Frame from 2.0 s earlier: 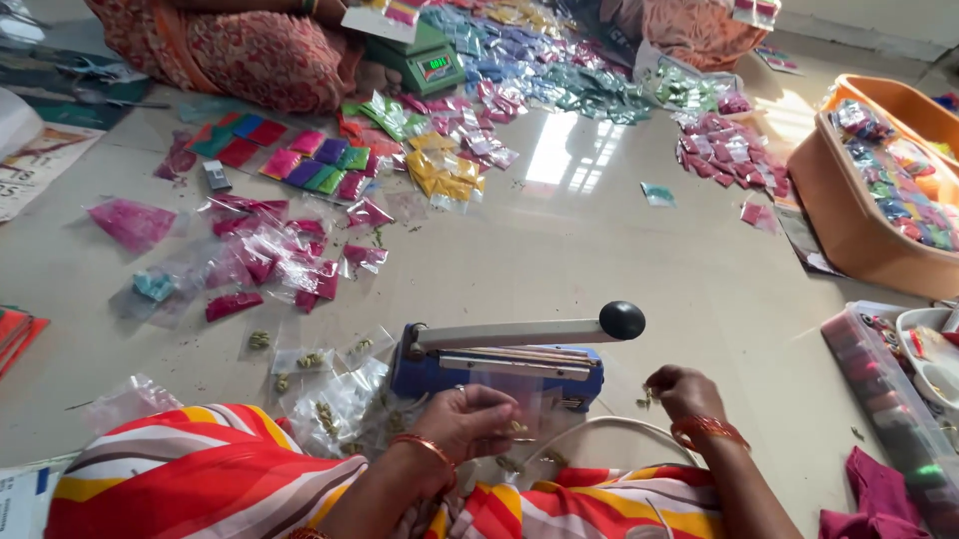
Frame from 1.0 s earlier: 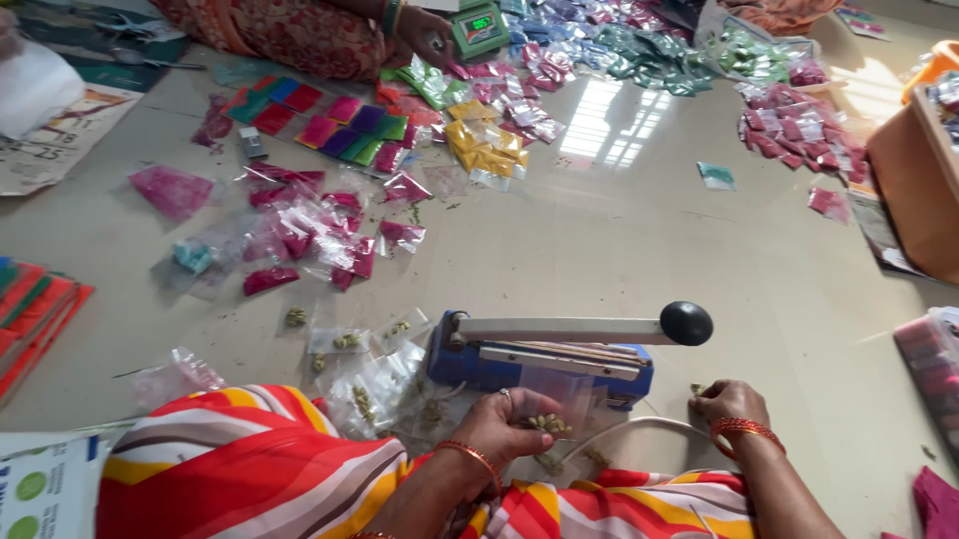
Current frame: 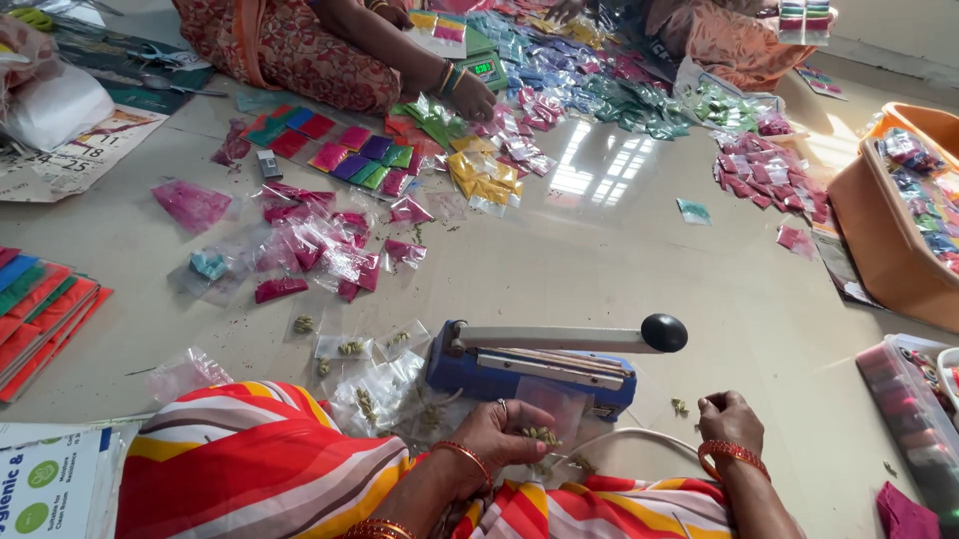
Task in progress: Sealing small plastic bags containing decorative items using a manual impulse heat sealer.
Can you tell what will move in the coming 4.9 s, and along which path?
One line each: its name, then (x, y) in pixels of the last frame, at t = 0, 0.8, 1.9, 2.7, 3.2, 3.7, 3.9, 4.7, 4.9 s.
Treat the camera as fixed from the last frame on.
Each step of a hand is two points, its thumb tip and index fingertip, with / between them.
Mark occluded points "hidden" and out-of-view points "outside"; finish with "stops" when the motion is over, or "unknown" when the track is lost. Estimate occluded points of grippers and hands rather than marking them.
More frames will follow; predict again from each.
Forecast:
small clear bag of gold beads: (544, 424) (564, 417) (569, 385) (559, 377) (559, 377) (563, 377) (564, 376) (560, 406) (556, 404)
left hand: (542, 446)/(549, 424) (559, 412)/(561, 412) (553, 388)/(551, 396) (547, 443)/(537, 452) (516, 433)/(504, 424) (521, 381)/(522, 395) (543, 368)/(543, 374) (539, 395)/(536, 394) (536, 389)/(536, 388)
right hand: (703, 400)/(706, 403) (586, 410)/(574, 412) (715, 346)/(706, 352) (601, 316)/(616, 333) (634, 361)/(647, 328) (539, 394)/(543, 360) (620, 373)/(615, 365) (597, 391)/(593, 393) (579, 403)/(573, 405)

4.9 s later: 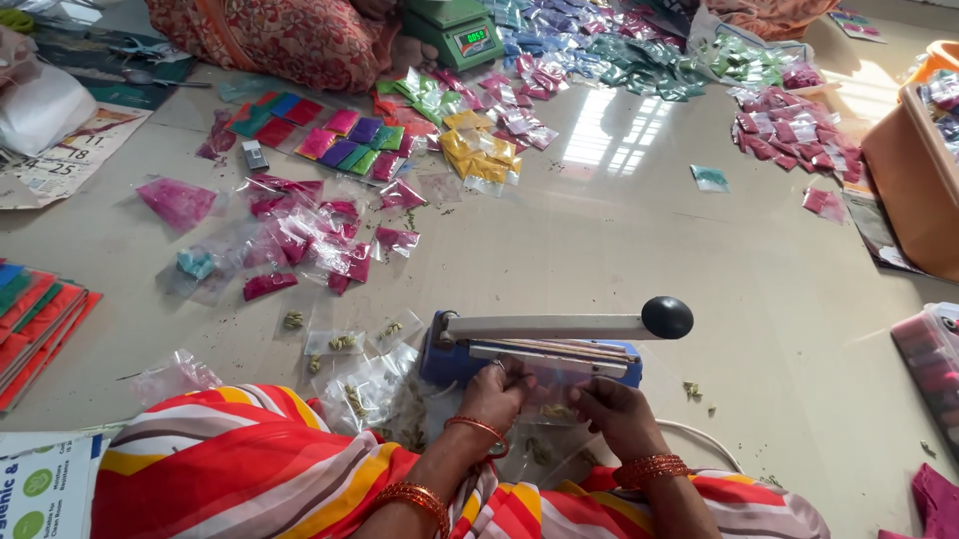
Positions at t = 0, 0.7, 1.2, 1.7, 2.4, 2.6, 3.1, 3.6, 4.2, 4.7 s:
small clear bag of gold beads: (553, 395) (553, 402) (548, 397) (551, 381) (549, 369) (551, 368) (561, 363) hidden hidden hidden
left hand: (531, 381)/(531, 380) (530, 379)/(529, 376) (528, 374)/(527, 378) (546, 384)/(542, 392) (538, 368)/(542, 377) (535, 367)/(535, 378) (509, 367)/(516, 373) (509, 349)/(522, 364) (471, 370)/(455, 363) (545, 389)/(541, 398)
right hand: (575, 395)/(571, 397) (572, 391)/(569, 399) (568, 385)/(571, 394) (574, 368)/(579, 387) (601, 313)/(612, 298) (599, 307)/(618, 307) (623, 328)/(641, 300) (523, 377)/(528, 337) (601, 409)/(609, 405) (574, 390)/(573, 394)

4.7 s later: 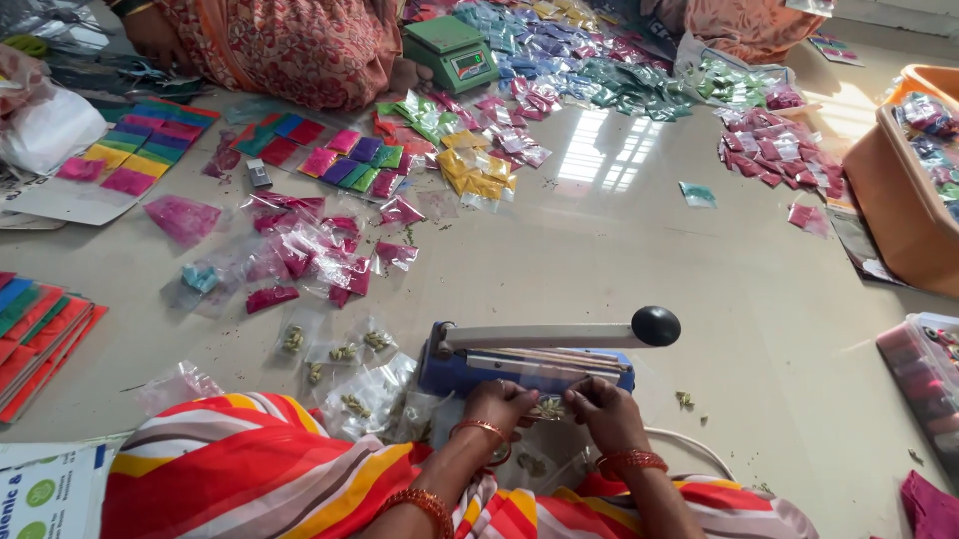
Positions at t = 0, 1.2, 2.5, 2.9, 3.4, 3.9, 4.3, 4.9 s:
small clear bag of gold beads: (550, 404) (547, 373) hidden (540, 361) hidden hidden hidden hidden
left hand: (538, 394)/(535, 403) (537, 376)/(539, 388) (494, 468)/(488, 444) (496, 475)/(493, 456) (488, 484)/(487, 476) (524, 430)/(514, 396) (537, 388)/(534, 387) (533, 382)/(535, 390)
right hand: (567, 394)/(567, 399) (593, 298)/(609, 291) (515, 370)/(525, 338) (553, 342)/(559, 341) (536, 468)/(537, 449) (541, 447)/(538, 443) (555, 399)/(551, 406) (564, 392)/(561, 394)

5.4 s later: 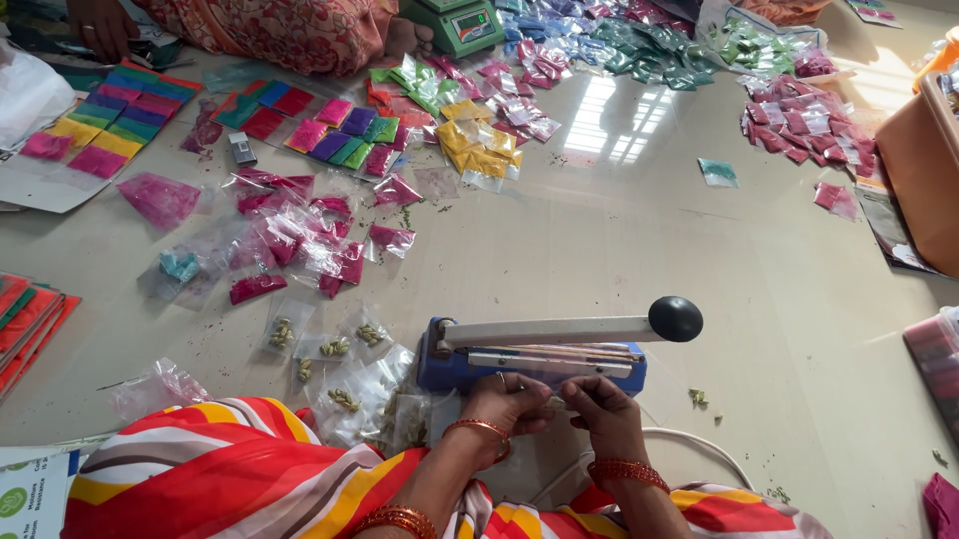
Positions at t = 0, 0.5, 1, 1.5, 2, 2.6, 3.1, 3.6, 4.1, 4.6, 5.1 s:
small clear bag of gold beads: (553, 398) (556, 387) (551, 374) (548, 368) (554, 354) (548, 354) (542, 355) (544, 389) (555, 400) stops
left hand: (544, 389)/(544, 393) (542, 382)/(540, 392) (531, 368)/(531, 378) (523, 364)/(524, 372) (492, 377)/(496, 377) (495, 357)/(510, 371) (510, 358)/(512, 367) (526, 376)/(516, 370) (557, 416)/(554, 412) (549, 409)/(548, 402) (548, 429)/(553, 412)
right hand: (572, 388)/(569, 388) (579, 373)/(585, 384) (614, 299)/(638, 279) (596, 286)/(624, 285) (630, 316)/(649, 291) (516, 375)/(523, 337) (626, 434)/(651, 442) (619, 421)/(622, 418) (587, 393)/(591, 378) (585, 402)/(586, 411) (698, 385)/(692, 377)

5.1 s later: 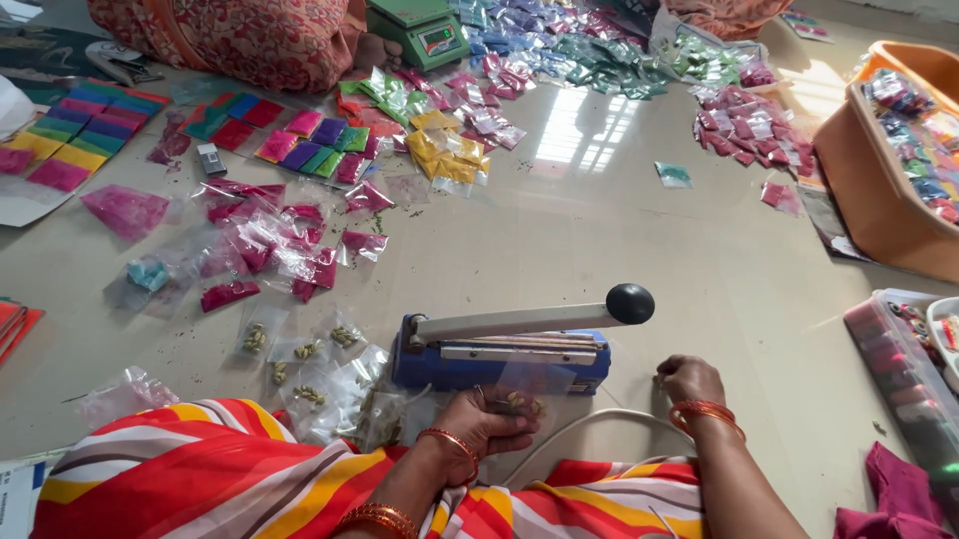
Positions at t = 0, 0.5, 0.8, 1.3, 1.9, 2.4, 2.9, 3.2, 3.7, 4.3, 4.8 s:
small clear bag of gold beads: (524, 395) (529, 396) (531, 398) (535, 392) (537, 387) (523, 370) (515, 368) (525, 358) (525, 358) (527, 365) (539, 379)
bunch of clear bags of gold beads: (321, 383) (321, 383) (321, 383) (321, 383) (321, 383) (321, 383) (321, 383) (321, 383) (321, 383) (321, 383) (351, 379)
left hand: (523, 421)/(527, 404) (528, 424)/(534, 405) (527, 425)/(532, 405) (529, 398)/(532, 398) (520, 378)/(519, 392) (516, 373)/(517, 383) (498, 375)/(505, 382) (494, 408)/(493, 421) (475, 423)/(475, 424) (420, 388)/(413, 388) (319, 318)/(264, 301)
right hand: (666, 374)/(660, 367) (670, 341)/(676, 339) (570, 358)/(565, 353) (557, 388)/(553, 389) (550, 370)/(554, 381) (582, 282)/(618, 250) (553, 288)/(580, 285) (574, 276)/(601, 281) (555, 379)/(563, 352) (556, 351)/(577, 330) (569, 377)/(566, 370)

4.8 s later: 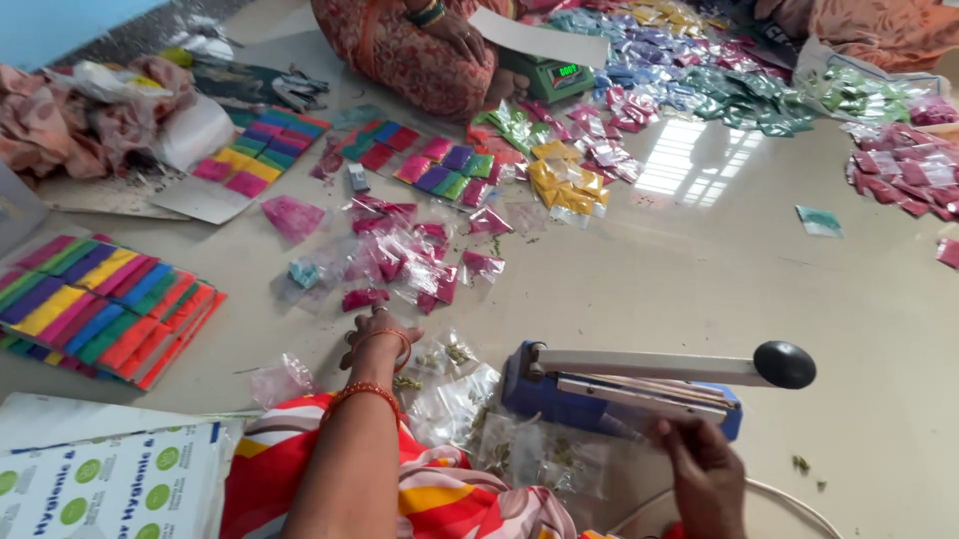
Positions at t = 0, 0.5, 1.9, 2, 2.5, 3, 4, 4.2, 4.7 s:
bunch of clear bags of gold beads: (447, 392) (457, 393) (473, 400) (477, 400) (471, 390) (409, 324) outside outside outside
left hand: (422, 331)/(375, 309) (457, 383)/(443, 337) (489, 387)/(466, 373) (486, 391)/(467, 373) (456, 395)/(464, 371) (389, 327)/(401, 294) outside (230, 352)/(172, 329) (448, 318)/(408, 293)
right hand: (668, 426)/(665, 418) (553, 489)/(600, 415) (475, 446)/(514, 408) (479, 442)/(504, 399) (577, 439)/(581, 426) (576, 445)/(569, 443) (559, 442)/(565, 440) (562, 450)/(569, 446) (526, 455)/(561, 426)

